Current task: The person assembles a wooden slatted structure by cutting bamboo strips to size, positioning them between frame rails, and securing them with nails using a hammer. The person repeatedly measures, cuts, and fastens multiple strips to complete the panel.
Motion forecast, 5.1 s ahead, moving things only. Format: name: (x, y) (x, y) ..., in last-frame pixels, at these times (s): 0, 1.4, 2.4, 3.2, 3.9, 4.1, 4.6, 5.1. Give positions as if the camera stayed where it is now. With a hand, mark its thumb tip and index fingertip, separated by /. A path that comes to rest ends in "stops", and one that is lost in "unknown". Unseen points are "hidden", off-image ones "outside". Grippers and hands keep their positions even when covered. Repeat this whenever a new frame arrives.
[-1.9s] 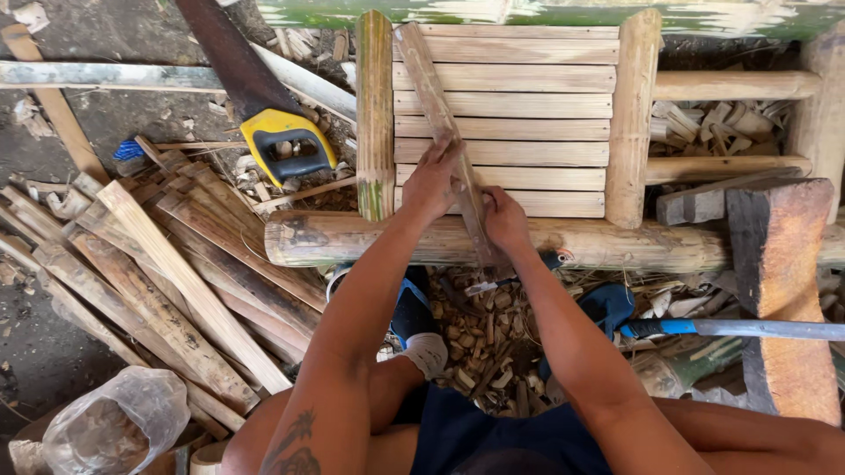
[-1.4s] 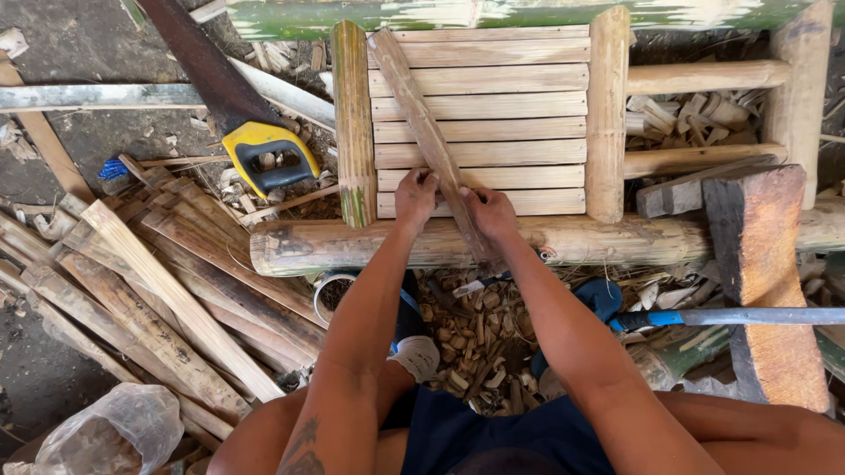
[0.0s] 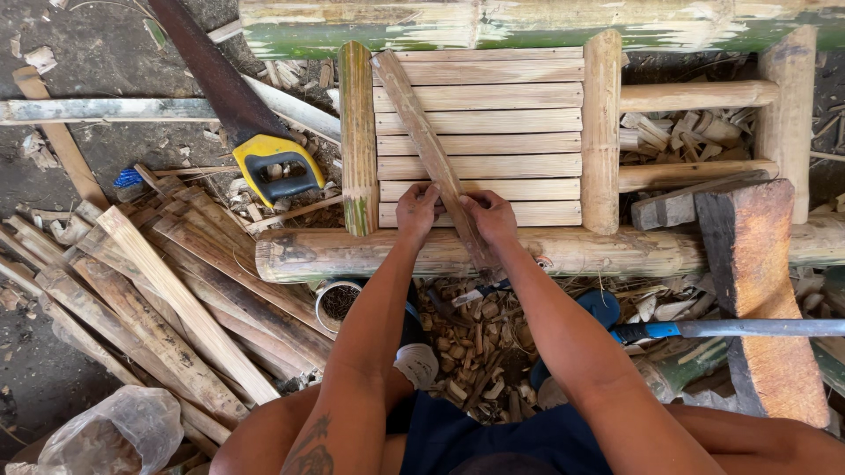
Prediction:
brown bamboo strip: (437, 161) (392, 178) (387, 177) (634, 248) (644, 304) (650, 300) (649, 301) (718, 331)
blue-handled machete: (737, 329) (737, 329) (737, 329) (737, 329) (799, 397) (748, 310) (726, 294) (760, 303)
left hand: (437, 183)/(438, 190) (391, 229)/(408, 209) (390, 233)/(390, 214) (680, 255)/(641, 239) (709, 316)/(661, 303) (719, 324)/(673, 302) (728, 331)/(678, 306) (631, 343)/(631, 322)
right hand: (462, 198)/(469, 198) (448, 197)/(441, 197) (434, 189)/(431, 195) (779, 375)/(759, 378) (723, 398)/(742, 404) (714, 396)/(733, 386) (690, 377)/(713, 372) (708, 378)/(712, 376)

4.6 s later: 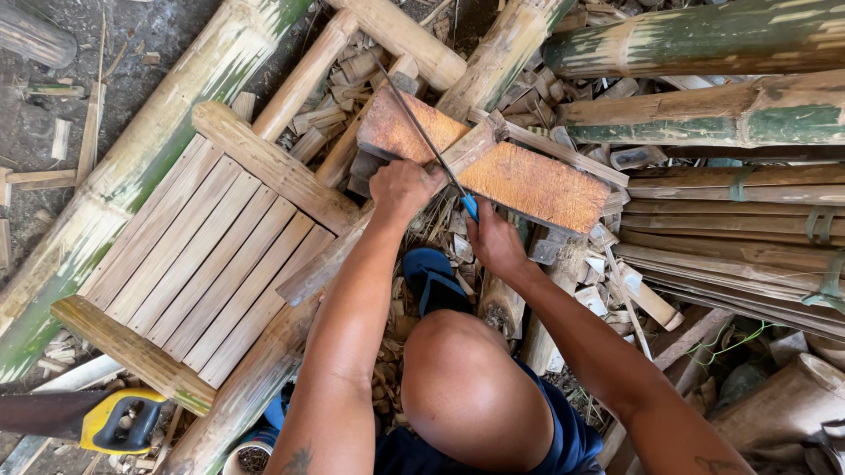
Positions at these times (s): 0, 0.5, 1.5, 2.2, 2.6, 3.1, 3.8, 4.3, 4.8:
brown bamboo strip: (389, 211) (442, 177) (471, 187) (517, 149) (481, 169) (470, 166) (319, 235) (79, 334) (113, 332)
blue-handled machete: (428, 142) (445, 126) (471, 126) (536, 122) (512, 149) (467, 124) (443, 127) (426, 148) (426, 148)
left hand: (446, 171)/(414, 187) (407, 255)/(399, 236) (441, 262)/(435, 251) (432, 253)/(425, 232) (431, 257)/(428, 248) (432, 254)/(423, 256) (332, 256)/(316, 214) (59, 368)/(23, 328) (185, 461)/(187, 453)
right hand: (470, 221)/(478, 200) (476, 210)/(482, 202) (493, 193)/(508, 186) (512, 193)/(529, 187) (510, 192)/(521, 191) (490, 201)/(506, 199) (464, 196)/(479, 163) (134, 342)/(109, 320) (154, 348)/(137, 324)

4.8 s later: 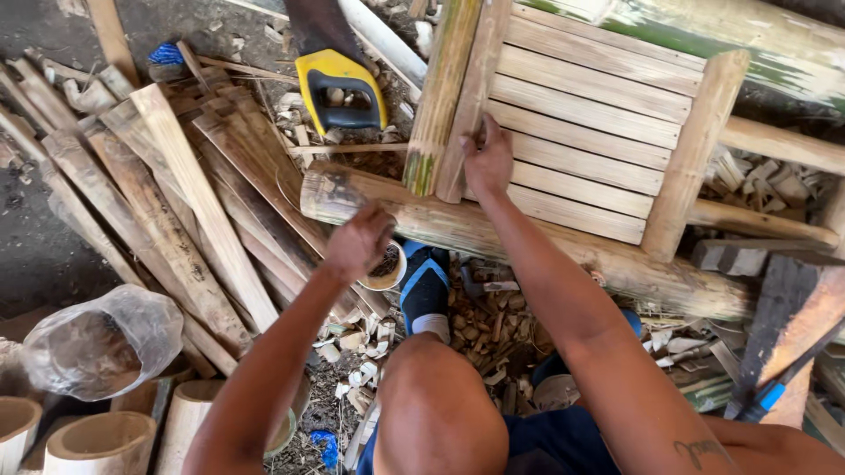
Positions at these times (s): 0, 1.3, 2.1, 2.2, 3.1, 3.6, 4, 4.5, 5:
brown bamboo strip: (475, 95) outside (727, 385) (726, 386) (709, 374) (711, 374) (706, 366) (709, 371) (682, 365)
blue-handled machete: (805, 356) (805, 356) outside (839, 448) (830, 470) (782, 395) (765, 432) (769, 391) (730, 373)
left hand: (387, 229)/(390, 224) (772, 322)/outside (711, 385)/(723, 382) (709, 383)/(718, 380) (699, 376)/(703, 370) (709, 376)/(709, 370) (697, 367)/(703, 365) (705, 373)/(708, 368) (690, 364)/(699, 358)
right hand: (466, 139)/(488, 115) outside outside outside outside (743, 456)/(759, 467) (748, 467)/outside (737, 454)/(750, 466) (690, 429)/(699, 439)

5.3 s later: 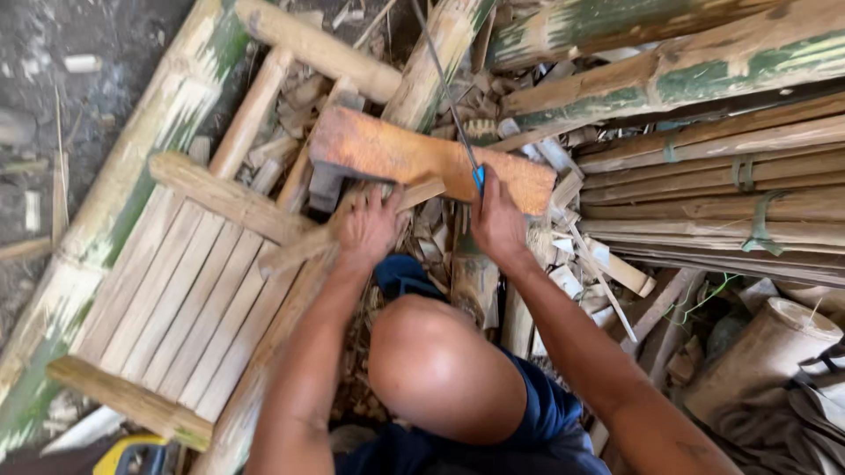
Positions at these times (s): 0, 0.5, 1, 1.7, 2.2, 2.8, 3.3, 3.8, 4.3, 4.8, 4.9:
brown bamboo strip: (351, 227) (115, 226) (96, 359) (95, 367) (74, 392) (70, 388) (74, 376) (77, 371) (79, 370) (71, 372) (71, 373)
blue-handled machete: (453, 106) (388, 105) stops
claw hammer: (316, 337) (316, 337) (316, 337) (316, 337) (316, 337) (301, 329) (207, 335) (169, 382) (169, 384) (192, 376) (176, 378)
left hand: (400, 213)/(398, 183) (212, 233)/(230, 193) (147, 454)/(143, 449) (251, 441)/(254, 441) (265, 441)/(270, 438) (198, 456)/(200, 449) (178, 390)/(172, 390) (193, 384)/(183, 386) stops
right hand: (476, 199)/(488, 169) (277, 200)/(236, 163) (159, 348)/(141, 331) (151, 359)/(135, 341) (153, 382)/(134, 353) (299, 338)/(288, 342) (191, 357)/(182, 342) (176, 394)/(117, 397) (180, 392)/(118, 403) (198, 384)/(151, 384) (186, 389)/(131, 393)

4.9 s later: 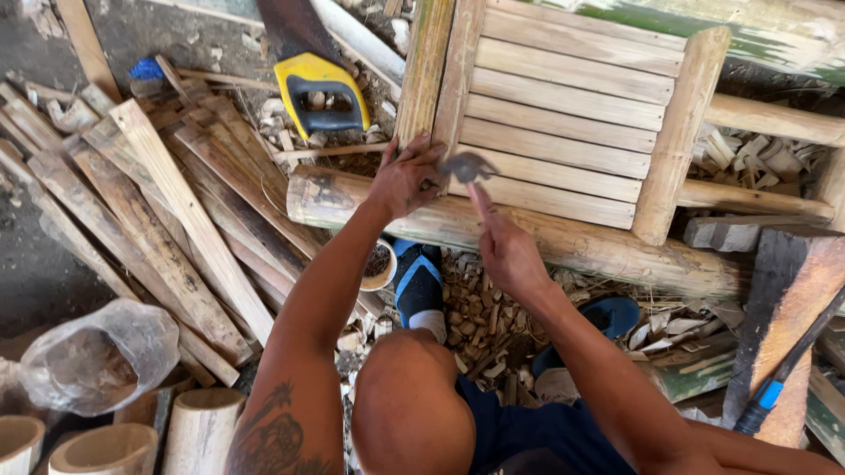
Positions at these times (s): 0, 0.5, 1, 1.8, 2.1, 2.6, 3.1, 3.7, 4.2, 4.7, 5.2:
brown bamboo strip: (458, 90) (457, 80) (455, 86) (455, 89) (457, 92) (454, 90) (436, 87) stops
claw hammer: (482, 208) (473, 204) (498, 190) (477, 213) (490, 209) (489, 191) (491, 231) (485, 240) (516, 92) (507, 34) (518, 14)
left hand: (435, 195)/(431, 187) (433, 195)/(429, 189) (425, 183)/(441, 153) (427, 176)/(440, 154) (430, 172)/(441, 151) (422, 178)/(439, 150) (391, 239)/(393, 231) (377, 264)/(379, 263) (449, 70)/(447, 63) (446, 7)/outside (459, 6)/(455, 0)
right hand: (485, 232)/(478, 182) (484, 225)/(481, 178) (496, 219)/(501, 173) (486, 226)/(497, 187) (492, 222)/(505, 185) (485, 218)/(479, 189) (494, 247)/(486, 203) (491, 264)/(483, 220) (510, 111)/(525, 71) (508, 58)/(513, 10) (519, 44)/outside

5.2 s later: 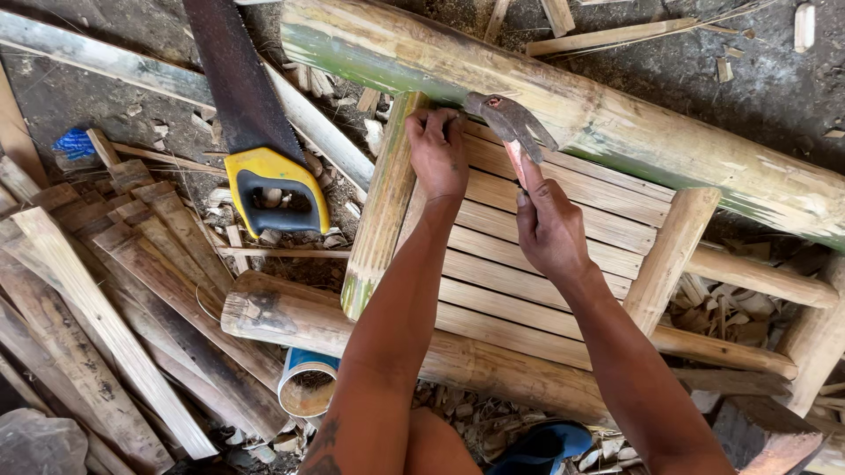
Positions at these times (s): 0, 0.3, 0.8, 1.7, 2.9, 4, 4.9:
claw hammer: (523, 172) (515, 170) (504, 158) (509, 160) (589, 239) stops
bamboo strip with a pale face: (115, 332) (115, 332) (115, 332) (115, 332) (115, 332) (350, 286) (470, 241)
left hand: (456, 121)/(452, 114) (456, 123)/(453, 114) (455, 121)/(450, 115) (435, 132)/(429, 97) (369, 317)/(372, 306) (286, 433)/(250, 379) (471, 274)/(479, 276)
right hand: (522, 197)/(529, 153) (511, 194)/(512, 148) (504, 192)/(518, 145) (509, 188)/(524, 145) (422, 358)/(414, 343) outside (450, 367)/(479, 336)

